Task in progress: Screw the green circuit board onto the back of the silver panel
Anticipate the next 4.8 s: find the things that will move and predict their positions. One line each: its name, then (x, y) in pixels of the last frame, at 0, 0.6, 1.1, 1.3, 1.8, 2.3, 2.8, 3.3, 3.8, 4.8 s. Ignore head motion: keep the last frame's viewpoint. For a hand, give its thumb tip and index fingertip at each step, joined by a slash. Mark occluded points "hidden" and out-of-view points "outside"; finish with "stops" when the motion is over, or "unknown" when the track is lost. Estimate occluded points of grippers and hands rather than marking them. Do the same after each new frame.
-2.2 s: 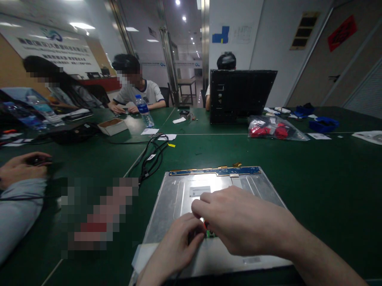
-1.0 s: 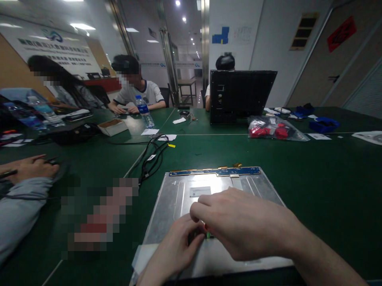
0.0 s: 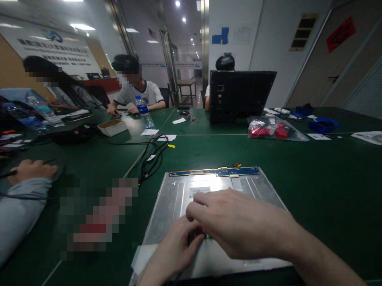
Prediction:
orange and black screwdriver: (204, 230) (209, 221) (208, 221) (208, 222) (207, 223) (206, 225) (205, 227) (208, 218) (204, 229) hidden
right hand: (210, 231)/(199, 230) (204, 228)/(200, 215) (199, 221)/(202, 219) (207, 226)/(201, 225) (204, 232)/(199, 221) (197, 218)/(202, 213) (209, 237)/(200, 228) (192, 228)/(206, 220) (215, 236)/(202, 233) (203, 221)/(205, 221)

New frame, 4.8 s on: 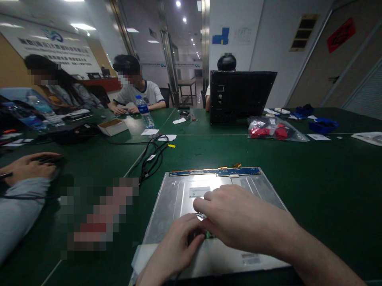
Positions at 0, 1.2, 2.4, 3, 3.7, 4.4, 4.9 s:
orange and black screwdriver: hidden hidden hidden (204, 226) (207, 216) stops
right hand: (203, 221)/(205, 220) (201, 220)/(200, 212) (189, 224)/(204, 216) (206, 232)/(202, 226) (203, 221)/(202, 215) (201, 227)/(201, 214) (203, 222)/(203, 215)

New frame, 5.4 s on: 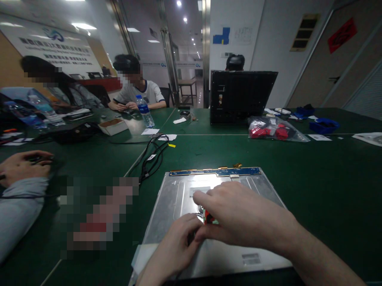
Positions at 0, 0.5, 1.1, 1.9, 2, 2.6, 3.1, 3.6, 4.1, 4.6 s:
right hand: (200, 232)/(202, 214) (207, 231)/(202, 218) (207, 233)/(202, 221) (207, 233)/(203, 218) (203, 236)/(204, 216) (206, 227)/(204, 218) (204, 222)/(204, 216) (211, 232)/(205, 223) (208, 223)/(202, 216) (205, 225)/(203, 212)

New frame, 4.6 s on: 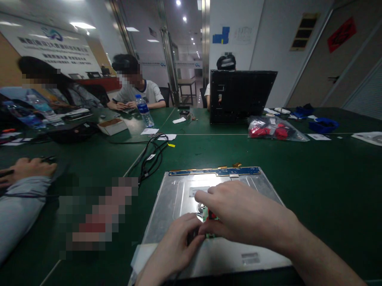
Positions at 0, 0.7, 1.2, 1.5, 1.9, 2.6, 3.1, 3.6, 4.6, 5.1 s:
right hand: (205, 224)/(203, 212) (209, 226)/(204, 219) (206, 221)/(204, 213) (210, 228)/(206, 219) (206, 220)/(206, 213) (205, 225)/(203, 213) (205, 225)/(203, 218) (202, 226)/(202, 213) (201, 229)/(202, 213) (205, 223)/(204, 217)

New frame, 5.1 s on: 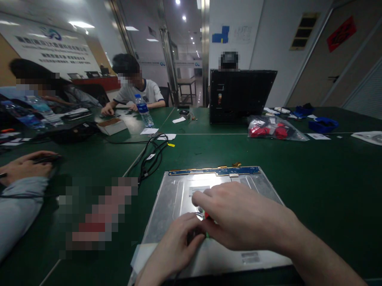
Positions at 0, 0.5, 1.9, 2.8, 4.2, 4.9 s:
right hand: (205, 223)/(203, 217) (200, 225)/(205, 217) (205, 231)/(203, 220) (207, 222)/(206, 220) stops

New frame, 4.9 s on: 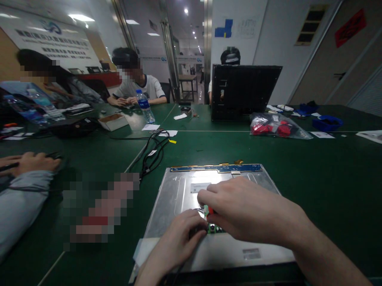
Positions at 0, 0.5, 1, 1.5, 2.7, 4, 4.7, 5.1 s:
orange and black screwdriver: (211, 211) (211, 211) (211, 212) (212, 214) (242, 151) (255, 163) (261, 159) (258, 148)
left hand: (205, 231)/(208, 236) (203, 232)/(209, 237) (201, 233)/(209, 236) (202, 231)/(207, 236) (189, 206)/(191, 209) (216, 198)/(219, 203) (238, 196)/(239, 202) (236, 193)/(236, 200)
right hand: (211, 217)/(210, 214) (211, 217)/(210, 214) (211, 218)/(209, 213) (209, 219)/(209, 213) (249, 139)/(246, 147) (265, 157)/(262, 164) (273, 152)/(267, 161) (271, 140)/(265, 149)

